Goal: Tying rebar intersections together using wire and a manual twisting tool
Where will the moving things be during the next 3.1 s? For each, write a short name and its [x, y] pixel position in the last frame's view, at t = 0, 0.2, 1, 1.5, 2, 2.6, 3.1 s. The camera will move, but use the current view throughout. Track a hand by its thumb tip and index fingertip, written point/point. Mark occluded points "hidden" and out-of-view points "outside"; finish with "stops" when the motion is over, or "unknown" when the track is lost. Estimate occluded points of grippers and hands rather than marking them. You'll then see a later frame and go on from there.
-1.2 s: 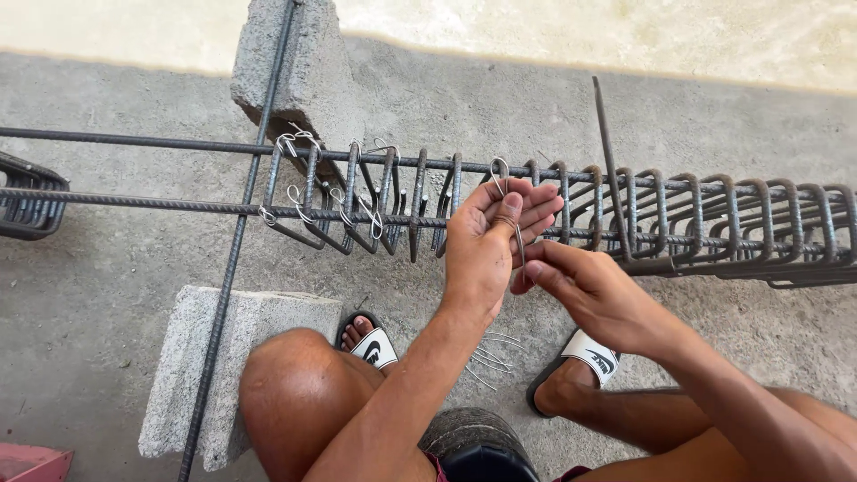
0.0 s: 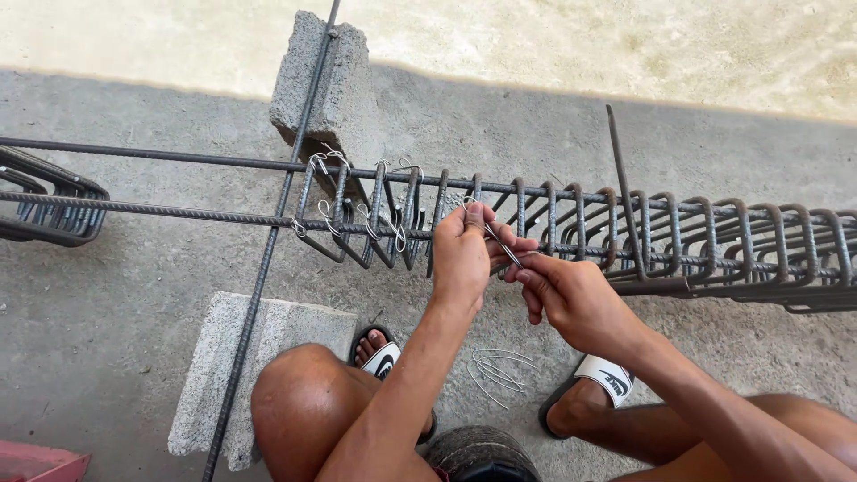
folded silver tie wire: [495, 237] [493, 234] [473, 207] [455, 209] [454, 201] [455, 201] [457, 192]
left hand: [467, 207]/[486, 214] [462, 202]/[480, 208] [425, 178]/[423, 189] [428, 179]/[422, 191] [431, 168]/[417, 168] [440, 162]/[428, 164] [450, 155]/[438, 161]
right hand: [520, 272]/[510, 287] [522, 274]/[512, 280] [503, 238]/[510, 249] [477, 227]/[478, 227] [468, 219]/[476, 215] [470, 217]/[476, 221] [470, 202]/[478, 210]

